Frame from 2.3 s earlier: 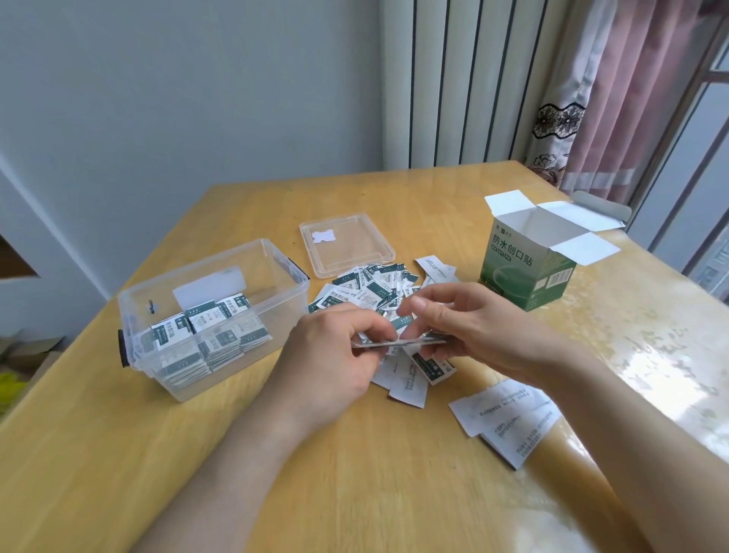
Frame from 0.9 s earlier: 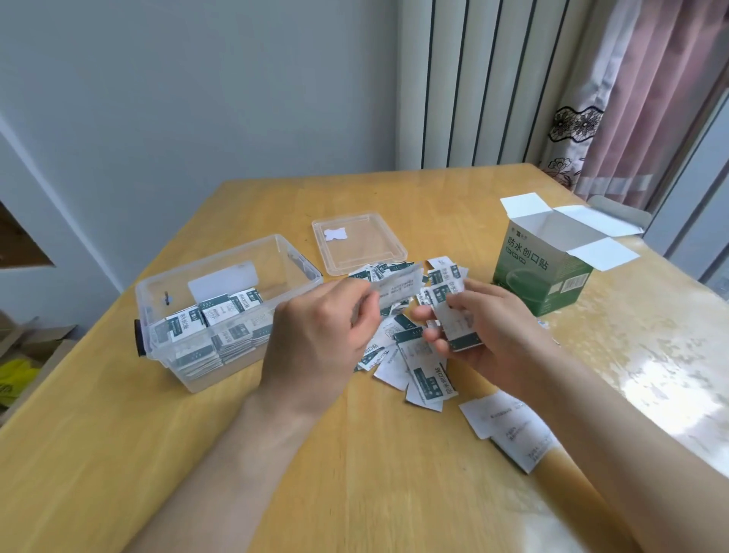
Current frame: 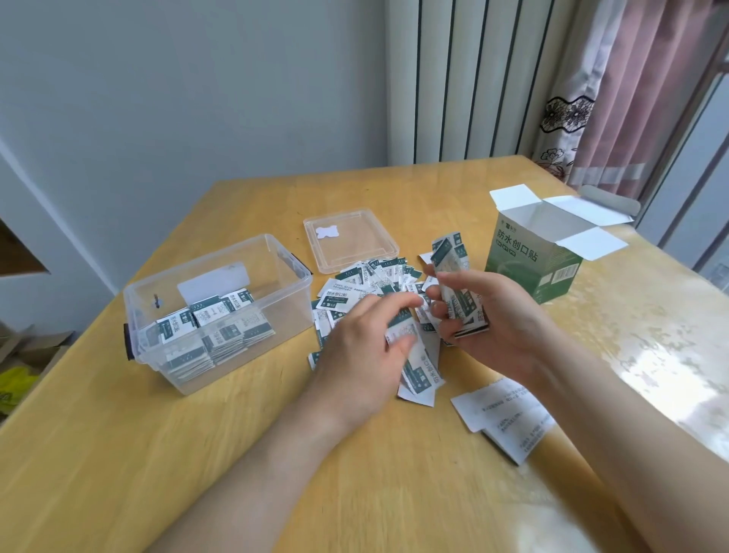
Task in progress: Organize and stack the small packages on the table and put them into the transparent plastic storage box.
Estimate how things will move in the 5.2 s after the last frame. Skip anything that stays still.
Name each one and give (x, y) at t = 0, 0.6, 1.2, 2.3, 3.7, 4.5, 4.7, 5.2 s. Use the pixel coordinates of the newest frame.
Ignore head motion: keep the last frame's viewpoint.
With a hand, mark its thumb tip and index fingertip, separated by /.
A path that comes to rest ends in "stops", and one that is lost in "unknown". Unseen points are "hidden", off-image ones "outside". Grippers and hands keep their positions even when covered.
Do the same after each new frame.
stack of green-and-white bandage packets: (460, 294) (443, 293) (449, 313) (440, 311) (424, 313) (431, 346) (434, 353) (426, 328)
left hand: (419, 332)/(422, 292) (387, 298)/(379, 261) (370, 268)/(385, 251) (363, 316)/(390, 297) (407, 300)/(419, 290) (461, 421)/(463, 274) (445, 392)/(457, 265) (455, 381)/(437, 281)
right hand: (431, 279)/(419, 276) (425, 287)/(413, 282) (425, 277)/(412, 306) (415, 279)/(395, 294) (407, 262)/(387, 299) (389, 327)/(381, 324) (386, 331)/(387, 331) (399, 340)/(403, 332)

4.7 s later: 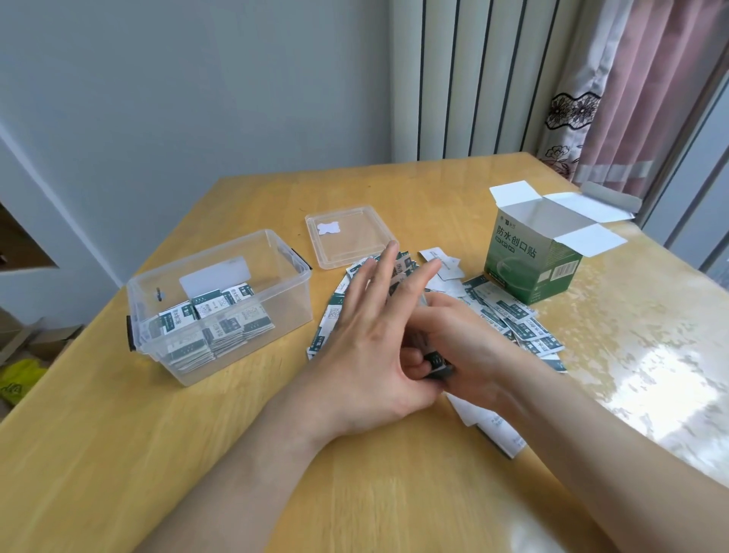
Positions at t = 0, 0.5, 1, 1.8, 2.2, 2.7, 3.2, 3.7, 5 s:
stack of green-and-white bandage packets: (429, 348) (421, 323) (387, 308) (391, 311) (371, 303) (375, 331) (405, 320) (401, 317) (255, 268)
left hand: (440, 386)/(452, 261) (449, 375)/(433, 277) (374, 303)/(381, 289) (415, 326)/(397, 278) (391, 268)/(372, 277) (389, 277)/(372, 315) (440, 376)/(423, 242) (436, 364)/(433, 285) (203, 297)/(220, 308)
right hand: (382, 326)/(383, 325) (395, 335)/(399, 327) (410, 316)/(388, 309) (411, 300)/(396, 276) (384, 316)/(379, 306) (373, 351)/(381, 339) (385, 328)/(405, 312) (388, 315)/(372, 304) (235, 287)/(250, 275)

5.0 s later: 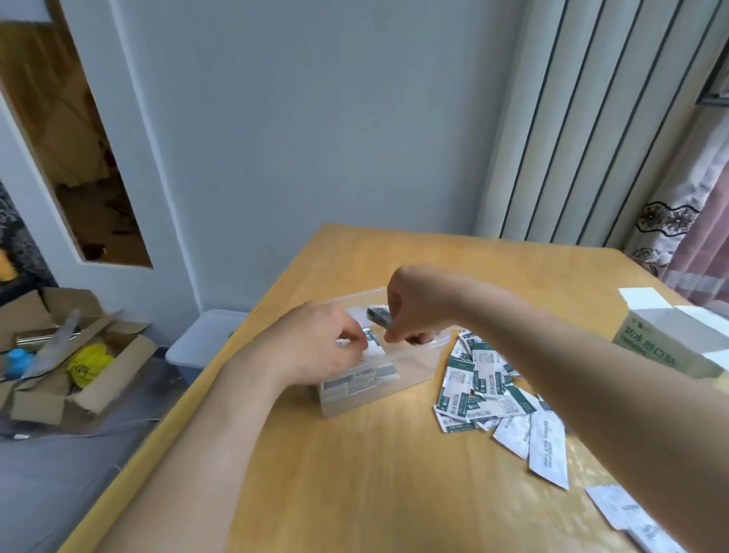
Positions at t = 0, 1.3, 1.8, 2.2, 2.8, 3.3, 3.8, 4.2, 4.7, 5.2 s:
stack of green-and-white bandage packets: (385, 318) (375, 340) (386, 348) (386, 352) (395, 344) stops
second stack of green-and-white bandage packets: hidden hidden hidden hidden hidden hidden (521, 399) (506, 403) (508, 401) (491, 386)
left hand: (362, 340)/(365, 351) (360, 330)/(335, 358) (363, 333)/(342, 363) (357, 336)/(337, 366) (368, 332)/(380, 343) (551, 477)/(535, 395) (481, 400)/(510, 381) (507, 384)/(502, 371) (523, 423)/(514, 362) (501, 398)/(505, 352)
right hand: (387, 336)/(397, 326) (387, 347)/(397, 336) (377, 341)/(384, 337) (367, 343)/(358, 350) (457, 324)/(450, 326) (551, 457)/(529, 378) (557, 402)/(532, 398) (510, 411)/(516, 364) (527, 414)/(507, 371) (555, 373)/(552, 370)

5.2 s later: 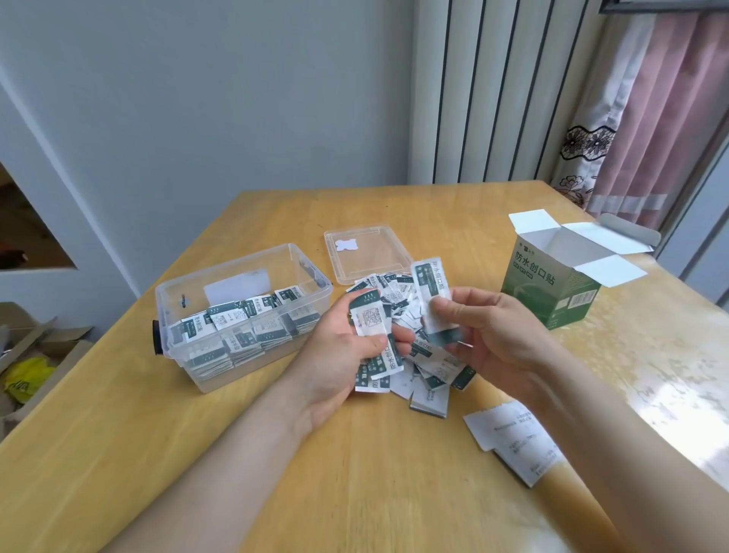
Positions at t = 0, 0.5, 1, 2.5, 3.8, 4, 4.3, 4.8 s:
second stack of green-and-white bandage packets: (375, 333) (380, 344) (398, 356) (385, 312) (420, 354) (404, 332) (478, 283) (458, 302)
left hand: (384, 343)/(388, 296) (383, 299)/(394, 276) (393, 284)/(415, 272) (378, 284)/(364, 286) (453, 396)/(437, 267) (440, 371)/(433, 289) (452, 376)/(428, 303) (434, 335)/(435, 342)
right hand: (427, 309)/(428, 306) (372, 348)/(401, 328) (367, 340)/(380, 360) (420, 301)/(422, 305) (395, 324)/(395, 335) (392, 345)/(386, 347) (471, 284)/(481, 312) (455, 307)/(457, 330)

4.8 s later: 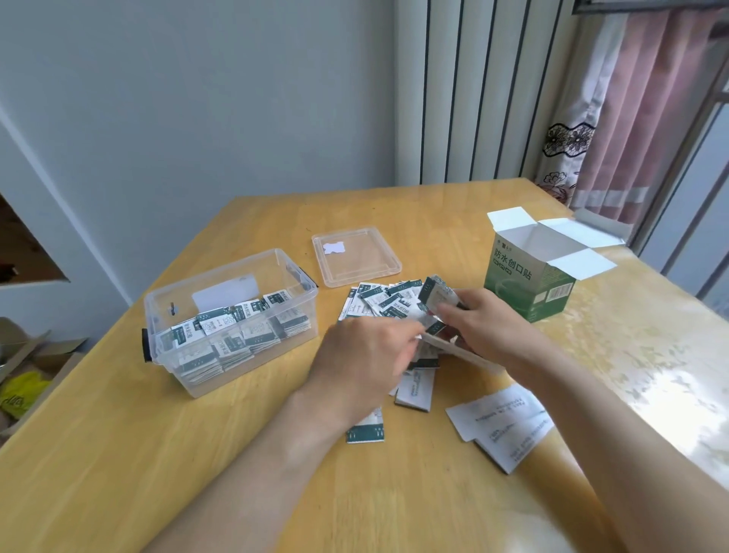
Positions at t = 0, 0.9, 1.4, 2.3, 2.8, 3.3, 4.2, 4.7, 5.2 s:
second stack of green-and-white bandage packets: (441, 299) (399, 324) (415, 295) (422, 290) (407, 285) (388, 333) (370, 326) (367, 369) (391, 340)
left hand: (416, 332)/(418, 339) (344, 271)/(350, 267) (360, 288)/(357, 280) (376, 321)/(351, 316) (396, 315)/(408, 307) (410, 298)/(404, 277) (369, 268)/(363, 316) (365, 275)/(356, 322) (423, 385)/(421, 282)
right hand: (437, 304)/(441, 326) (364, 340)/(364, 330) (403, 287)/(394, 303) (415, 330)/(427, 321) (409, 265)/(380, 312) (375, 360)/(378, 355) (365, 324)/(373, 327) (345, 364)/(363, 357) (373, 316)/(370, 333)

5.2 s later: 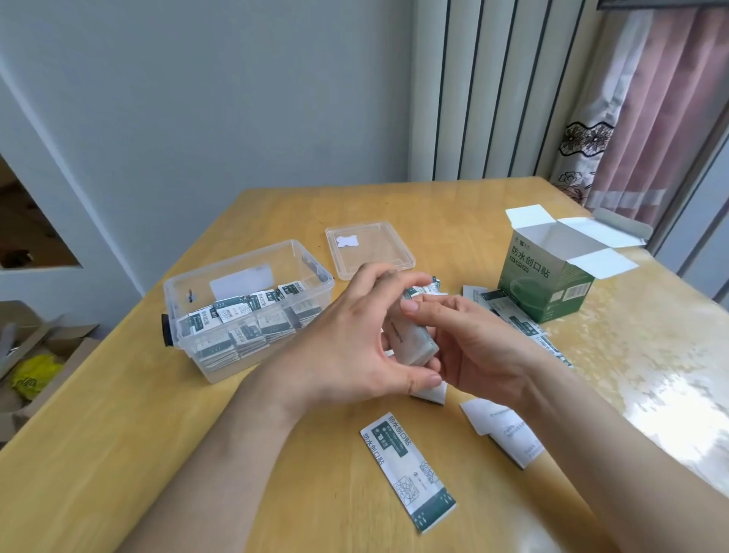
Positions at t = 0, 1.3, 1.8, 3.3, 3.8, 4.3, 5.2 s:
second stack of green-and-white bandage packets: (410, 333) (254, 254) (276, 259) (297, 293) (303, 310) (302, 300) (302, 300)
left hand: (441, 378)/(441, 276) (232, 255)/(244, 245) (261, 259)/(259, 246) (285, 299)/(285, 295) (314, 322)/(284, 299) (335, 272)/(325, 268) (441, 311)/(425, 262)
right hand: (393, 308)/(388, 325) (248, 263)/(254, 254) (294, 259)/(284, 258) (294, 251)/(300, 252) (361, 277)/(360, 285) (428, 324)/(439, 290) (448, 319)/(476, 304)

